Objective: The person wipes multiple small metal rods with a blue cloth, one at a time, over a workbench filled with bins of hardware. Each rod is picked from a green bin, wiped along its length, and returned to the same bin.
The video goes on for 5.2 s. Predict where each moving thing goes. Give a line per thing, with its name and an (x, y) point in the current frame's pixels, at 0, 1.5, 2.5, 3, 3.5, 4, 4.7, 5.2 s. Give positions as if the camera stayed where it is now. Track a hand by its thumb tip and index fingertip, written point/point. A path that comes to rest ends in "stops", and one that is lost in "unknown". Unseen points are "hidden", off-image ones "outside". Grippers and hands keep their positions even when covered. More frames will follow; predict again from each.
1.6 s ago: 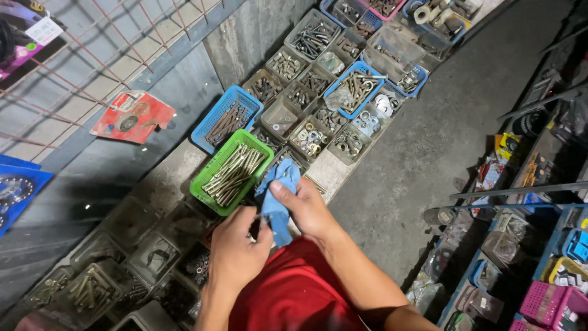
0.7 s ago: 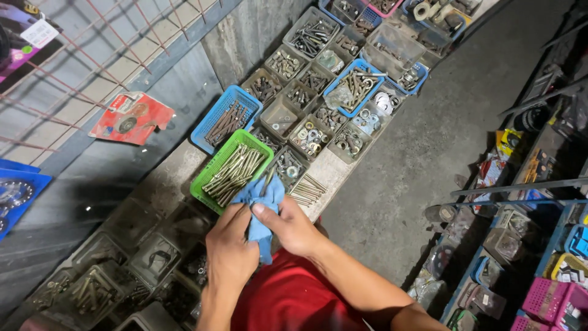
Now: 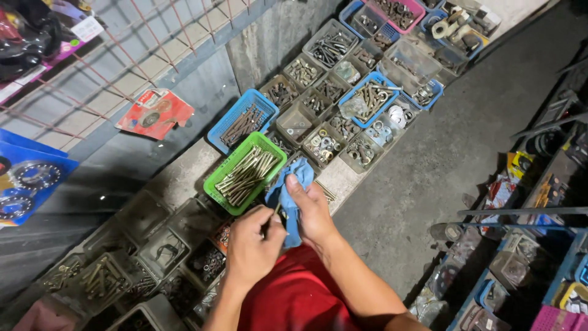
blue cloth: (290, 193) (295, 197) (284, 206) (284, 207) (294, 189) (273, 204) (292, 182) (271, 201)
brass-colored metal rod: (276, 211) (282, 212) (273, 220) (269, 224) (256, 207) (261, 207) (267, 207) (264, 213)
left hand: (278, 224)/(277, 228) (284, 226)/(286, 246) (270, 229)/(266, 243) (270, 234)/(262, 244) (258, 228)/(260, 230) (261, 231)/(258, 229) (261, 218)/(264, 237) (258, 227)/(259, 218)
right hand: (293, 181)/(282, 191) (296, 178)/(291, 192) (285, 195)/(279, 203) (283, 191)/(275, 197) (299, 168)/(289, 179) (267, 203)/(264, 208) (293, 177)/(282, 177) (269, 207)/(260, 207)

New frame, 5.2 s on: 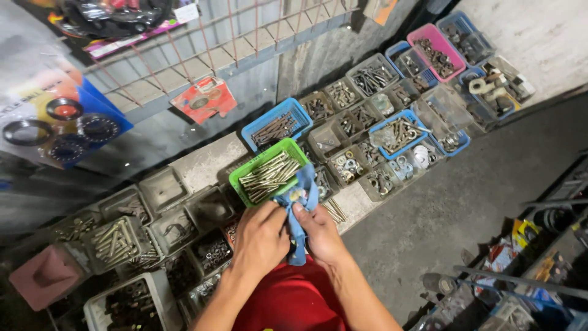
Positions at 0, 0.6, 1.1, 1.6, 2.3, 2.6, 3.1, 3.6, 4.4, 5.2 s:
blue cloth: (300, 204) (311, 196) (297, 204) (306, 206) (301, 199) (303, 206) (308, 200) (311, 194) (299, 206) (284, 215)
brass-colored metal rod: (294, 212) (290, 218) (286, 221) (283, 224) (284, 221) (284, 220) (285, 218) (269, 209) (284, 219) hidden
left hand: (285, 224)/(288, 216) (287, 229)/(292, 221) (270, 230)/(275, 226) (285, 231)/(288, 222) (283, 221)/(285, 219) (285, 226)/(284, 237) (284, 229)/(284, 228) (273, 220)/(274, 227) (277, 230)/(279, 247) (263, 229)/(268, 224)
right hand: (297, 209)/(287, 207) (320, 188)/(309, 188) (291, 209)/(284, 208) (309, 196)/(298, 197) (302, 202)/(293, 192) (305, 197)/(296, 200) (312, 189)/(301, 192) (326, 178)/(305, 179) (306, 191)/(294, 197) (282, 209)/(273, 211)

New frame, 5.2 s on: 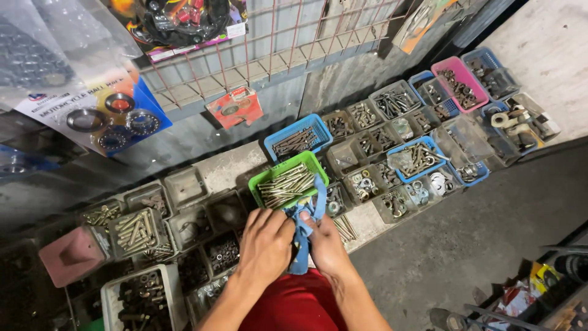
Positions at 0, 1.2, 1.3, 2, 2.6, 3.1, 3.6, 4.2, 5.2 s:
blue cloth: (305, 221) (304, 214) (304, 215) (330, 207) (304, 218) (321, 210) (319, 200) (346, 226) (311, 218)
brass-colored metal rod: hidden hidden hidden (306, 228) (300, 229) (295, 230) (286, 205) hidden hidden
left hand: (286, 232)/(291, 227) (288, 234)/(289, 231) (290, 234)/(289, 231) (304, 238)/(302, 238) (290, 232)/(290, 231) (299, 231)/(298, 224) (280, 215)/(280, 211) (324, 224)/(323, 220) (300, 231)/(298, 226)
right hand: (304, 215)/(294, 216) (301, 217)/(292, 215) (302, 216)/(295, 218) (333, 204)/(322, 203) (301, 218)/(294, 219) (326, 202)/(319, 209) (317, 190)/(312, 193) (337, 232)/(346, 224) (300, 212)/(302, 217)

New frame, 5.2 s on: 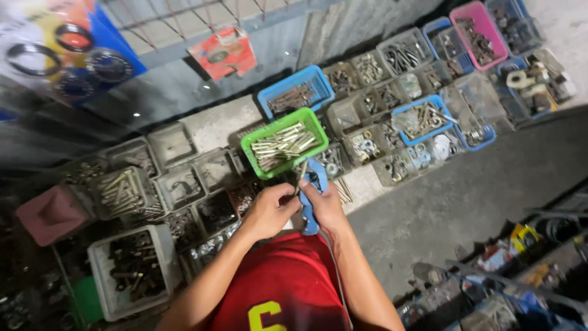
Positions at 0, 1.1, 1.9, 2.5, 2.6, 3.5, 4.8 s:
blue cloth: (312, 189) (273, 170) (266, 170) (283, 158) (306, 148) (276, 166) (276, 168)
brass-colored metal rod: (301, 177) hidden hidden (246, 184) (240, 178) (257, 189) (255, 187)
left hand: (299, 203)/(298, 196) (247, 186)/(260, 176) (247, 189)/(249, 190) (234, 198)/(243, 215) (224, 194)/(238, 210) (258, 194)/(253, 192) (249, 193)/(250, 189)
right hand: (301, 182)/(303, 187) (278, 170)/(279, 184) (259, 165)/(264, 187) (282, 143)/(285, 159) (312, 121)/(310, 141) (276, 159)/(278, 178) (277, 158)/(268, 166)

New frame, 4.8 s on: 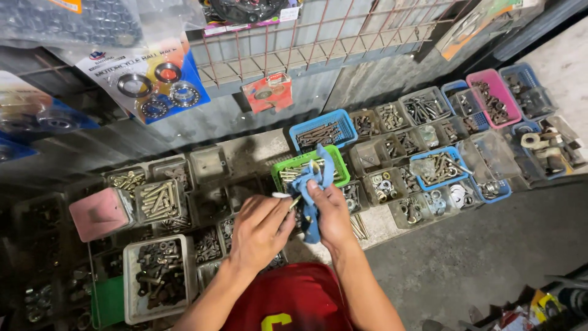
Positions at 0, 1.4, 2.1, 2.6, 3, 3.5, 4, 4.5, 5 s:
blue cloth: (311, 188) (316, 191) (305, 200) (308, 198) (336, 187) (306, 202) (308, 196) (294, 206) (303, 204)
brass-colored metal rod: (295, 202) (296, 206) (293, 211) (290, 214) (294, 187) (293, 200) (292, 211) (291, 216) (289, 221)
left hand: (292, 206)/(294, 202) (299, 212)/(296, 209) (297, 216)/(291, 216) (294, 214)/(291, 212) (278, 210)/(288, 225) (290, 222)/(294, 232) (294, 218)/(292, 219) (286, 223)/(290, 219) (292, 222)/(289, 223)
right hand: (314, 179)/(305, 186) (320, 182)/(313, 192) (304, 198)/(296, 200) (307, 189)/(301, 196) (335, 171)/(325, 184) (305, 201)/(298, 202) (313, 186)/(305, 192) (289, 204)/(289, 210) (306, 196)/(297, 198)

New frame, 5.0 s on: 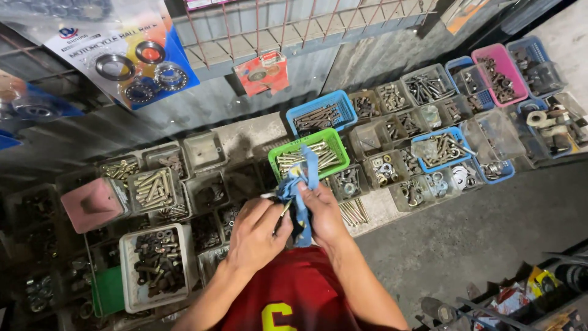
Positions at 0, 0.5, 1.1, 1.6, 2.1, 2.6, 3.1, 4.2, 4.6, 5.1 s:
blue cloth: (300, 191) (313, 193) (332, 194) (369, 198) (365, 197) (334, 197) (308, 188) (301, 182) (303, 180) (311, 177)
brass-colored metal rod: hidden hidden hidden hidden hidden (320, 186) (276, 175) (286, 185) (290, 190) (292, 205)
left hand: (288, 211)/(285, 212) (282, 214)/(268, 232) (302, 174)/(296, 171) (351, 214)/(349, 213) (345, 211)/(344, 210) (321, 190)/(324, 196) (274, 190)/(277, 175) (283, 200)/(290, 189) (289, 211)/(295, 193) (287, 222)/(289, 214)
right hand: (303, 183)/(293, 185) (309, 209)/(314, 197) (328, 185)/(327, 190) (367, 212)/(374, 208) (368, 214)/(375, 205) (320, 196)/(326, 199) (318, 181)/(311, 177) (296, 181)/(299, 189) (300, 188)/(298, 194) (309, 184)/(307, 193)

